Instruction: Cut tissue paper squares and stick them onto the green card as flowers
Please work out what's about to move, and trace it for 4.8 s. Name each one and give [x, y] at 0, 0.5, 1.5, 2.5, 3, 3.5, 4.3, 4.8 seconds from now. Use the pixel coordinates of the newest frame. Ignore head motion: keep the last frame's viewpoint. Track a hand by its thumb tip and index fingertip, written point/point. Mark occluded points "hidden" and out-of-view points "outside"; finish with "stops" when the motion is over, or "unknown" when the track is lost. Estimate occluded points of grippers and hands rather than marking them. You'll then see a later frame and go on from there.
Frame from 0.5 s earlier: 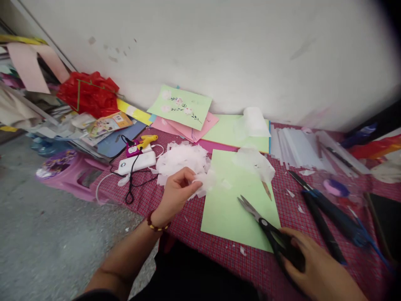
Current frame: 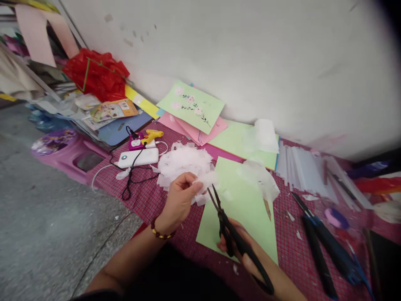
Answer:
black-handled scissors: [227, 226] [232, 237] [257, 256] [259, 271] [256, 273] [254, 274] [241, 241] [243, 239]
small white tissue piece: [208, 180] [215, 189] [216, 198] [228, 216] [226, 218] [219, 202] [223, 204] [214, 214]
left hand: [204, 184]/[195, 188] [212, 190]/[204, 192] [213, 200]/[207, 202] [231, 203]/[235, 212] [228, 210]/[228, 207] [219, 199]/[217, 185] [224, 206]/[219, 197] [213, 211]/[209, 211]
right hand: [242, 257]/[222, 221] [250, 272]/[225, 234] [273, 287]/[252, 271] outside/[244, 277] unknown

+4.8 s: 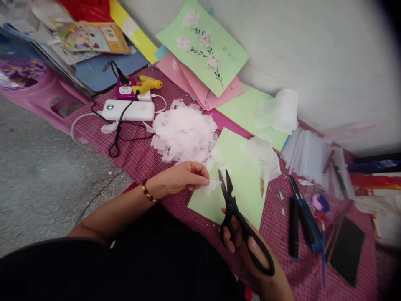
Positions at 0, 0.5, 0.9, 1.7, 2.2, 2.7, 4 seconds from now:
black-handled scissors: [234, 211] [227, 212] [222, 213] [210, 205] [236, 221] [245, 222] [245, 216]
small white tissue piece: [211, 186] [204, 169] [203, 172] [195, 173] hidden hidden hidden
left hand: [211, 183]/[206, 182] [204, 169]/[205, 164] [204, 180]/[211, 166] [195, 173]/[199, 170] [206, 137]/[209, 135] [231, 164]/[230, 165] [260, 133]/[256, 133]

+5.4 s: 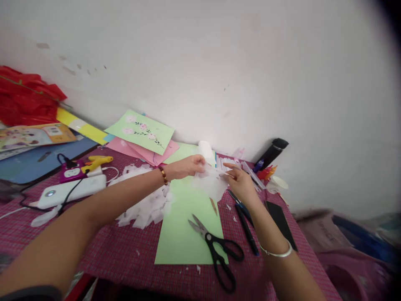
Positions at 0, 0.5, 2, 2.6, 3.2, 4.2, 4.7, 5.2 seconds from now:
black-handled scissors: [212, 242] [212, 242] [212, 242] [212, 242] [212, 242] [212, 242] [220, 244] [230, 254]
white tissue sheet: [211, 181] [204, 199] [202, 213] [201, 211] [199, 209] [192, 198] [192, 199] [195, 195]
left hand: [207, 172]/[206, 165] [189, 208]/[191, 211] [189, 202]/[185, 205] [190, 200]/[187, 200] [192, 196]/[198, 192] [190, 200]/[190, 199] [193, 206]/[194, 198] [199, 209]/[198, 195]
right hand: [226, 175]/[220, 178] [214, 215]/[206, 213] [213, 214]/[213, 208] [215, 212]/[214, 208] [214, 210]/[211, 204] [225, 237]/[219, 227] [234, 265]/[223, 240] [254, 289]/[234, 257]

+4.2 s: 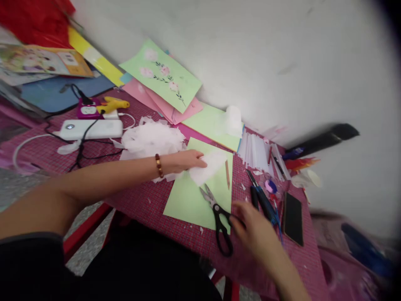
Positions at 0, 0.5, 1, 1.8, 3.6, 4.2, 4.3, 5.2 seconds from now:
black-handled scissors: [219, 212] [225, 215] [237, 229] [226, 219] hidden [224, 218] [227, 217] [225, 215]
white tissue sheet: [207, 167] [209, 168] [213, 166] [211, 171] [215, 192] [211, 190] [214, 188] [213, 183]
left hand: [206, 169]/[206, 168] [209, 176]/[212, 168] [217, 183]/[219, 167] [215, 188]/[216, 175] [217, 185]/[213, 195] [216, 183]/[209, 193] [213, 179]/[210, 188] [207, 184]/[206, 183]
right hand: [234, 212]/[229, 202] [235, 236]/[229, 212] [256, 267]/[239, 231] [232, 244]/[226, 223] unknown

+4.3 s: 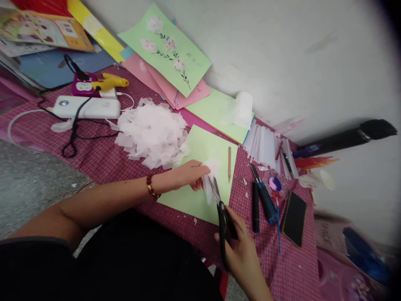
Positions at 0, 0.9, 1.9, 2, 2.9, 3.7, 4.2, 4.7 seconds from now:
black-handled scissors: [222, 212] [221, 209] [217, 212] [217, 212] [214, 199] [218, 194] [183, 188] [167, 160]
white tissue sheet: [211, 181] [210, 176] [207, 180] [208, 177] [209, 175] [220, 175] stops
small white tissue piece: hidden hidden hidden hidden hidden [187, 157] [176, 143] [148, 140]
left hand: [211, 172]/[207, 180] [203, 176]/[203, 174] [209, 170]/[204, 167] [209, 171]/[206, 165] [215, 167]/[211, 157] [183, 160]/[188, 143] [171, 148]/[175, 134] [144, 141]/[149, 136]
right hand: [218, 230]/[223, 207] [216, 229]/[221, 206] [227, 240]/[210, 212] [226, 240]/[210, 211] [212, 222]/[205, 198] [224, 211]/[209, 195] [187, 208]/[178, 193] [171, 172]/[166, 175]

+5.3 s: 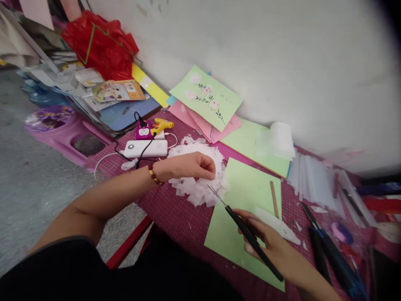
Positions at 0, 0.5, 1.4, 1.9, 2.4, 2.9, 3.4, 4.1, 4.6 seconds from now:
black-handled scissors: [234, 217] [235, 210] [228, 203] [225, 196] [226, 203] [217, 200] [231, 223] [243, 237] [244, 237]
small white tissue piece: [215, 180] [218, 178] [203, 167] [200, 170] [192, 165] [198, 170] [192, 171] [192, 175] [202, 180]
left hand: [215, 180]/[211, 180] [230, 169]/[226, 175] [200, 168]/[196, 177] [197, 178]/[195, 177] [190, 163]/[187, 163] [203, 175]/[204, 163] [191, 175]/[196, 161] [190, 174]/[194, 167] [196, 175]/[201, 175]
right hand: [240, 243]/[230, 214] [248, 235]/[230, 217] [236, 220]/[222, 204] [228, 209]/[219, 204] [236, 220]/[220, 207] [221, 215]/[211, 206] [237, 243]/[232, 218] [248, 238]/[244, 227] [207, 183]/[206, 181]

